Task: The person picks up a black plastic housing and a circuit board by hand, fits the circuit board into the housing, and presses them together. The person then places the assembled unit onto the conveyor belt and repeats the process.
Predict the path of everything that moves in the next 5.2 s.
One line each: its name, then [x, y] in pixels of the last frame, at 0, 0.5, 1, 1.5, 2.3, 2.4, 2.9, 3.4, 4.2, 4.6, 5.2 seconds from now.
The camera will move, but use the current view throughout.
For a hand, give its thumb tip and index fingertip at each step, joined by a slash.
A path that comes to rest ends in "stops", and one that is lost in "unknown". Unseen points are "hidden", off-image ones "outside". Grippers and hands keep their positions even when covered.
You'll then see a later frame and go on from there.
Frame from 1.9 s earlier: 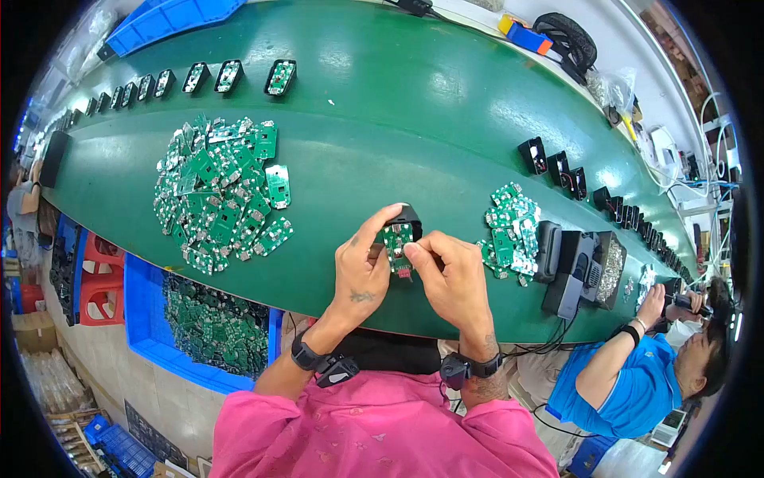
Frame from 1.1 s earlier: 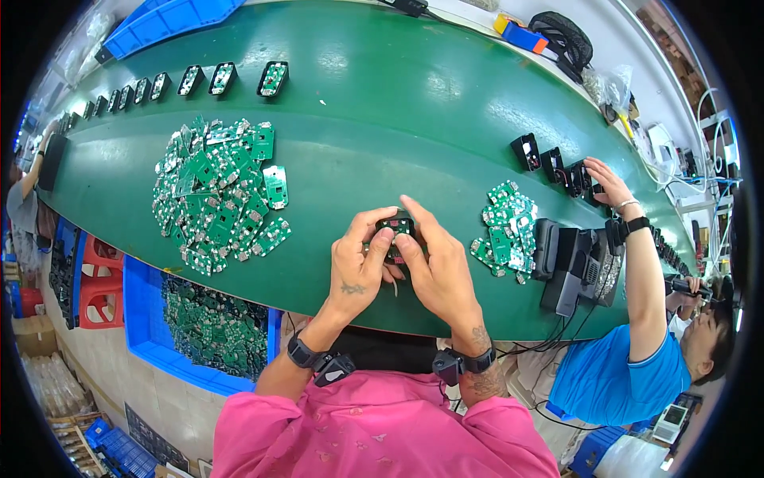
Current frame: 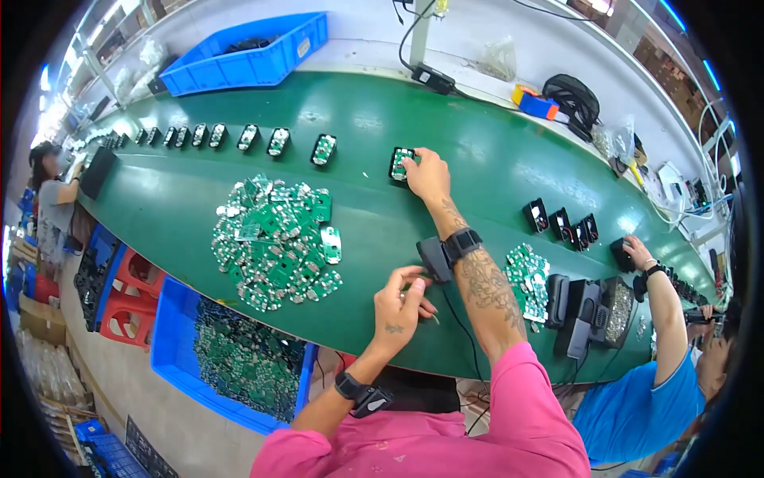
black plastic housing: [536, 215] [536, 215] [524, 203] [442, 295] [445, 304] [443, 305] [446, 309] [470, 302] [456, 313] [472, 315] [474, 314]
green circuit board: hidden hidden hidden hidden [533, 253] [516, 270] [471, 299] [457, 316] [437, 321] [449, 332] [457, 332]
left hand: [419, 280]/[418, 269] [423, 281]/[419, 281] [434, 293]/[427, 283] [446, 329]/[446, 286] [454, 330]/[441, 290] [453, 326]/[443, 295] [456, 321]/[444, 303] [457, 334]/[457, 291] [433, 328]/[434, 293] [447, 338]/[454, 302] [449, 340]/[457, 299]
right hand: [406, 159]/[414, 153] [507, 248]/[514, 248] [515, 217]/[534, 194] [434, 329]/[448, 319] [521, 251]/[526, 242] [507, 271]/[511, 258] [485, 305]/[477, 294] [465, 337]/[460, 315] outside [460, 336]/[458, 328] [467, 342]/[469, 339]

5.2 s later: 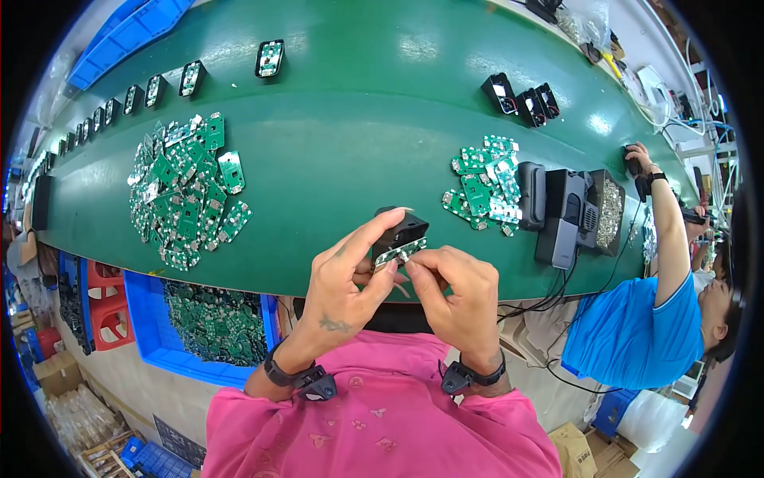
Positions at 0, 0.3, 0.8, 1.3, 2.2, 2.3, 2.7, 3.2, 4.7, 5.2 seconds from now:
black plastic housing: [400, 233] [397, 235] [392, 237] [378, 225] [378, 184] [382, 185] [385, 167] [386, 180] [384, 205] [380, 195]
green circuit board: [400, 252] [399, 254] [394, 252] [381, 239] [391, 203] [381, 216] [389, 197] [390, 219] [383, 205] [379, 197]
left hand: [391, 264]/[392, 208] [384, 264]/[396, 213] [385, 268]/[391, 216] [372, 254]/[376, 208] [387, 236]/[384, 182] [394, 237]/[388, 185] [388, 215]/[390, 175] [380, 225]/[390, 184] [358, 198]/[369, 178] [364, 192]/[369, 174]
right hand: [415, 264]/[417, 260] [410, 264]/[413, 263] [406, 265]/[410, 263] [395, 252]/[396, 249] [423, 211]/[422, 234] [414, 217]/[417, 242] [402, 224]/[396, 234] [399, 246]/[415, 256] [388, 211]/[391, 173] [383, 205]/[390, 172]

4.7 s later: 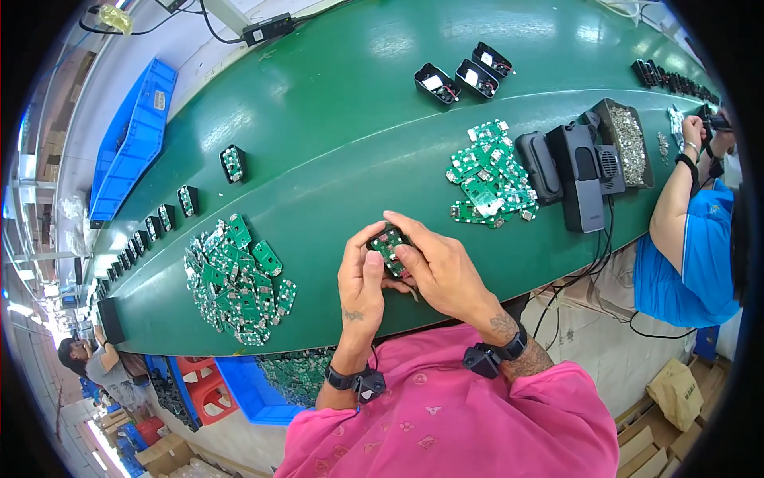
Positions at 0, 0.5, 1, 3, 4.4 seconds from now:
black plastic housing: [390, 250] [382, 245] [290, 142] [233, 165] [233, 165]
green circuit board: [389, 251] [382, 246] [288, 141] [232, 165] [232, 165]
black plastic housing: [437, 85] [437, 85] [437, 85] [404, 193] [403, 183]
left hand: [372, 247]/[377, 223] [375, 241]/[374, 221] [277, 138]/[281, 127] [424, 204]/[436, 185] [424, 202]/[428, 161]
right hand: [402, 248]/[392, 213] [395, 245]/[392, 211] [391, 277]/[417, 280] [461, 196]/[453, 191] [450, 205]/[455, 206]

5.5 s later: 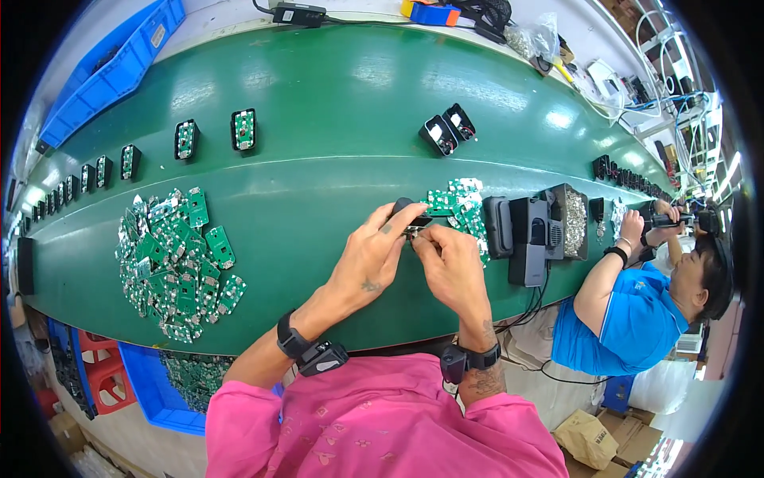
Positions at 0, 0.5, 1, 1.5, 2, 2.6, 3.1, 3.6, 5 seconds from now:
black plastic housing: [409, 215] [400, 217] [404, 222] [404, 206] [400, 204] [387, 210] [385, 212] [391, 206] [372, 207]
green circuit board: [413, 231] [418, 230] [427, 229] [407, 239] [407, 217] [387, 217] [388, 219] [389, 228] [371, 212]
left hand: [402, 238]/[425, 206] [401, 240]/[408, 189] [403, 244]/[416, 195] [392, 229]/[409, 190] [394, 231]/[407, 187] [382, 203]/[393, 183] [377, 194]/[392, 180] [383, 218]/[392, 172] [368, 197]/[376, 182]
right hand: [417, 240]/[421, 242] [428, 219]/[428, 221] [438, 225]/[433, 238] [411, 241]/[423, 259] [415, 216]/[420, 231] [400, 216]/[409, 232] [402, 213]/[407, 238] [401, 223]/[411, 249] [386, 205]/[388, 173]

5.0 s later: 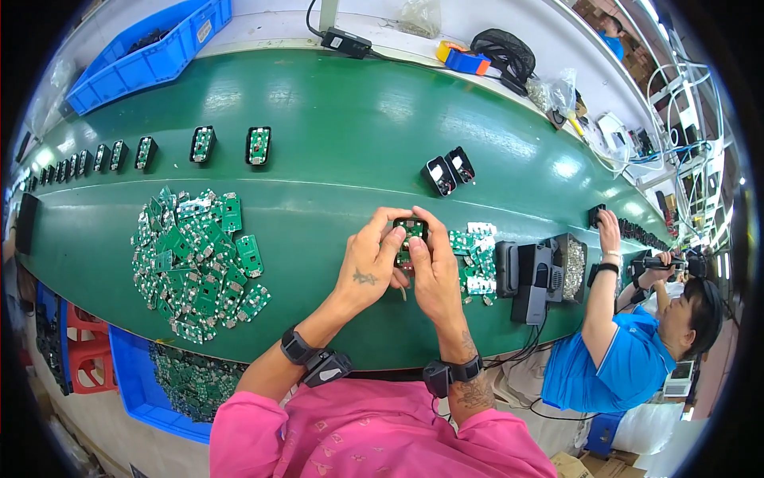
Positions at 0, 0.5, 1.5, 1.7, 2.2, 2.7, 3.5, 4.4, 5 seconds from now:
black plastic housing: [409, 239] [412, 240] [345, 148] stops
green circuit board: [408, 243] [411, 243] [347, 146] stops
black plastic housing: [439, 176] [439, 176] [439, 176] [439, 176] [474, 196] [455, 228] [453, 238] [476, 255] [477, 253]
green circuit board: hidden hidden [454, 283] [454, 283] [442, 281] [431, 275] [421, 257] [460, 285] hidden
green circuit board: hidden hidden hidden hidden hidden hidden hidden [473, 249] [433, 261]
left hand: [401, 229]/[408, 217] [401, 232]/[407, 217] [305, 135]/[308, 126] [312, 136]/[294, 113] [427, 194]/[411, 152] [394, 225]/[404, 206] [414, 259]/[436, 240] [431, 268]/[436, 264] [425, 269]/[440, 246]
right hand: [415, 239]/[419, 210] [413, 240]/[415, 216] [381, 313]/[395, 320] [381, 322]/[394, 326] [432, 291]/[442, 274] [434, 284]/[437, 265] [434, 262]/[438, 247] [479, 252]/[476, 247] [448, 259]/[448, 250]

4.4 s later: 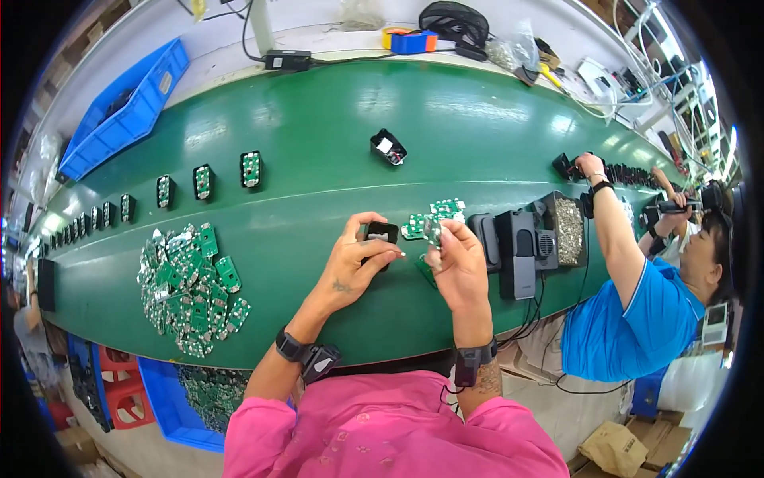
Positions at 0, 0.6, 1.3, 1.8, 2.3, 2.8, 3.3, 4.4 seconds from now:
black plastic housing: [381, 239] [376, 236] [378, 235] [382, 242] [363, 226] [375, 225] [382, 228] [371, 229]
green circuit board: [433, 231] [393, 250] [382, 237] [370, 247] [364, 232] [379, 235] [380, 238] [365, 237]
left hand: [392, 258]/[398, 253] [387, 260]/[395, 235] [381, 247]/[380, 213] [382, 255]/[383, 221] [367, 240]/[357, 204] [370, 245]/[372, 205] [364, 245]/[378, 212] [357, 245]/[364, 212]
right hand: [440, 233]/[437, 228] [408, 246]/[408, 237] [393, 237]/[392, 225] [376, 247]/[371, 237] [381, 239]/[383, 234] [386, 244]/[389, 242] [384, 251]/[385, 251] [371, 251]/[371, 247]

